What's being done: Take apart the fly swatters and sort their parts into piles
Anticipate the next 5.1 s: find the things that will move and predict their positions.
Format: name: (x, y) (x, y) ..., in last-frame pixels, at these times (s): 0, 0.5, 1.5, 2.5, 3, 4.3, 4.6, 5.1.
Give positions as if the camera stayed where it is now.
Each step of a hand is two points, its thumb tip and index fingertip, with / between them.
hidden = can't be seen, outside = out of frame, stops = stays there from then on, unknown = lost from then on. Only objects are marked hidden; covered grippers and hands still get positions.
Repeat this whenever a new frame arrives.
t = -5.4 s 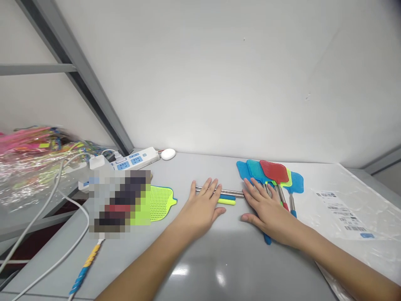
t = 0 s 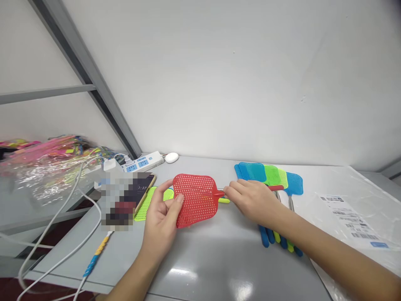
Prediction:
red fly swatter head: (195, 199) (189, 196) (197, 207) (203, 206) (203, 195) (199, 218) (191, 228) (172, 282)
metal swatter rod: hidden (230, 186) (230, 196) hidden hidden hidden hidden (241, 227)
red swatter handle grip: (276, 188) (277, 187) (278, 184) (282, 185) (280, 187) (291, 183) (306, 189) (316, 214)
left hand: (184, 198)/(176, 184) (178, 192)/(173, 182) (178, 209)/(174, 180) (188, 208)/(187, 212) (193, 212)/(197, 220) (190, 196)/(200, 201) (190, 199)/(202, 204) (185, 248)/(195, 275)
right hand: (233, 193)/(232, 197) (233, 188)/(246, 188) (232, 199)/(238, 198) (242, 194)/(232, 197) (238, 190)/(236, 194) (245, 197)/(243, 205) (252, 202)/(250, 213) (250, 224)/(256, 240)

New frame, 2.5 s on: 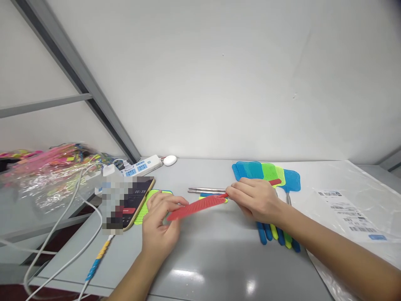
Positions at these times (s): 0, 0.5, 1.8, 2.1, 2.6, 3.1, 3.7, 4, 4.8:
red fly swatter head: (195, 207) (197, 196) (194, 218) (193, 222) (184, 256) (167, 232) (155, 225) (140, 213) (145, 209)
metal swatter rod: hidden hidden hidden hidden (236, 226) (212, 229) (183, 232) (171, 216) (174, 213)
red swatter handle grip: (274, 182) (274, 184) (283, 180) (296, 186) (305, 209) (261, 200) (220, 192) (205, 187) (210, 187)
left hand: (184, 209)/(184, 213) (188, 213)/(194, 220) (185, 197)/(195, 201) (184, 200)/(197, 205) (178, 247)/(190, 273) (159, 225)/(167, 238) (138, 218)/(146, 214) (121, 243)/(124, 237) (155, 230)/(163, 220)
right hand: (236, 193)/(228, 196) (233, 190)/(232, 194) (240, 196)/(238, 204) (246, 201)/(244, 211) (245, 222)/(250, 238) unknown

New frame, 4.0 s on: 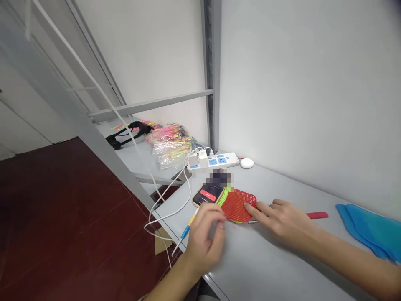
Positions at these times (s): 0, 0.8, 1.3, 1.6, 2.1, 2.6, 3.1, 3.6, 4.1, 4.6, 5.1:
red fly swatter head: (238, 206) (234, 202) (234, 196) stops
metal swatter rod: (256, 222) (257, 219) outside outside outside outside (380, 273) outside outside outside hidden
red swatter handle grip: (316, 216) (323, 220) (351, 244) (377, 266) outside (344, 243) (316, 236) (341, 226) (362, 240) (380, 267) (375, 264)
left hand: (222, 224)/(228, 222) (241, 227)/(247, 221) (255, 220)/(258, 211) (258, 214)/(257, 214) (374, 289)/(361, 262) (362, 257)/(352, 258) (342, 251)/(330, 251) (383, 252)/(357, 248) (399, 260)/(379, 252) (383, 275)/(382, 260) (359, 256)/(363, 250)
right hand: (267, 215)/(250, 206) (261, 219)/(252, 209) outside/(390, 273) outside outside outside outside/(392, 289) outside/(382, 262) outside outside/(393, 280) outside/(399, 287)

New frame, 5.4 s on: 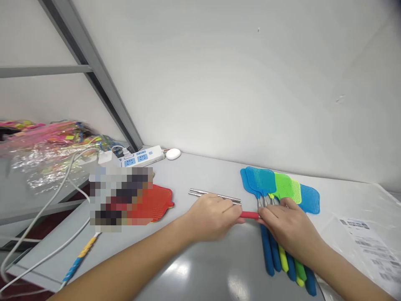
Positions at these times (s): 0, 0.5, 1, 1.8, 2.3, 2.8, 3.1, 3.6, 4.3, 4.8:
red swatter handle grip: (248, 215) (252, 212) (253, 218) (260, 230) (253, 207) (254, 211) (255, 211) (265, 207) (275, 217) (268, 221)
left hand: (243, 224)/(235, 218) (246, 216)/(243, 210) (239, 218)/(240, 218) (264, 228)/(243, 241) (245, 208)/(250, 205) (248, 215)/(238, 214) (249, 215)/(237, 219) (254, 206)/(249, 207) (254, 221)/(255, 222) (277, 215)/(264, 239)
right hand: (262, 217)/(267, 225) (264, 214)/(261, 213) (255, 220)/(267, 225) (262, 226)/(277, 227) (264, 214)/(274, 219) (263, 210)/(273, 218) (267, 207)/(275, 216) (264, 210)/(272, 220) (272, 217)/(279, 230) (272, 199)/(257, 191)

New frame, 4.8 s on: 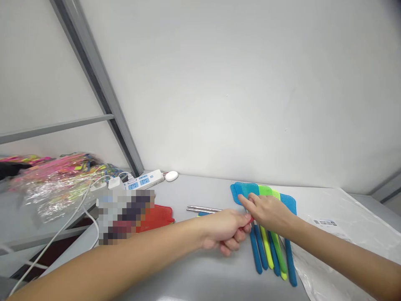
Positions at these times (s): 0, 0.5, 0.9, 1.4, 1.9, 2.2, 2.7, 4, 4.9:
metal swatter rod: hidden hidden (207, 196) (217, 196) hidden hidden hidden hidden hidden
red swatter handle grip: (250, 220) (251, 232) (233, 206) (238, 201) (231, 210) (237, 221) (235, 221) (231, 207) (235, 224)
left hand: (253, 212)/(245, 231) (251, 242)/(236, 247) (229, 201)/(239, 198) (223, 207)/(222, 196) (218, 212)/(218, 214) (223, 217)/(224, 219) (222, 219)/(222, 221) (222, 204)/(223, 204) (231, 224)/(225, 233)
right hand: (254, 204)/(242, 199) (246, 207)/(240, 214) (237, 210)/(232, 204) (242, 205)/(251, 215) (229, 213)/(239, 218) (230, 228)/(243, 237) (230, 226)/(244, 233) (226, 208)/(235, 217) (241, 220)/(248, 226)

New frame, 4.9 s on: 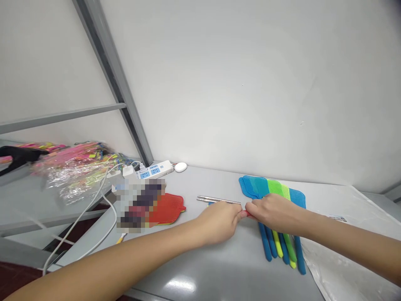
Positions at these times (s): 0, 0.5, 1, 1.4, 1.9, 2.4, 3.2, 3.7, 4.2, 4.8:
metal swatter rod: hidden (234, 216) (233, 206) (229, 197) (227, 193) (231, 197) (231, 199) (231, 198) (232, 198) (220, 199)
red swatter handle grip: (246, 214) (246, 212) (269, 195) (276, 191) (279, 189) (278, 189) (278, 189) (278, 190) (274, 189) (220, 227)
left hand: (244, 214)/(237, 223) (236, 210)/(223, 223) (225, 208)/(220, 213) (220, 201)/(221, 201) (220, 190)/(222, 194) (231, 206)/(231, 198) (231, 209)/(229, 202) (231, 209)/(230, 200) (232, 203)/(231, 200) (205, 185)/(205, 188)
right hand: (252, 211)/(259, 217) (256, 202)/(257, 203) (268, 197)/(271, 198) (272, 192)/(271, 191) (273, 190)/(273, 190) (272, 190)/(273, 191) (273, 190)/(273, 192) (272, 190)/(273, 192) (275, 193)/(270, 185) (224, 230)/(230, 232)

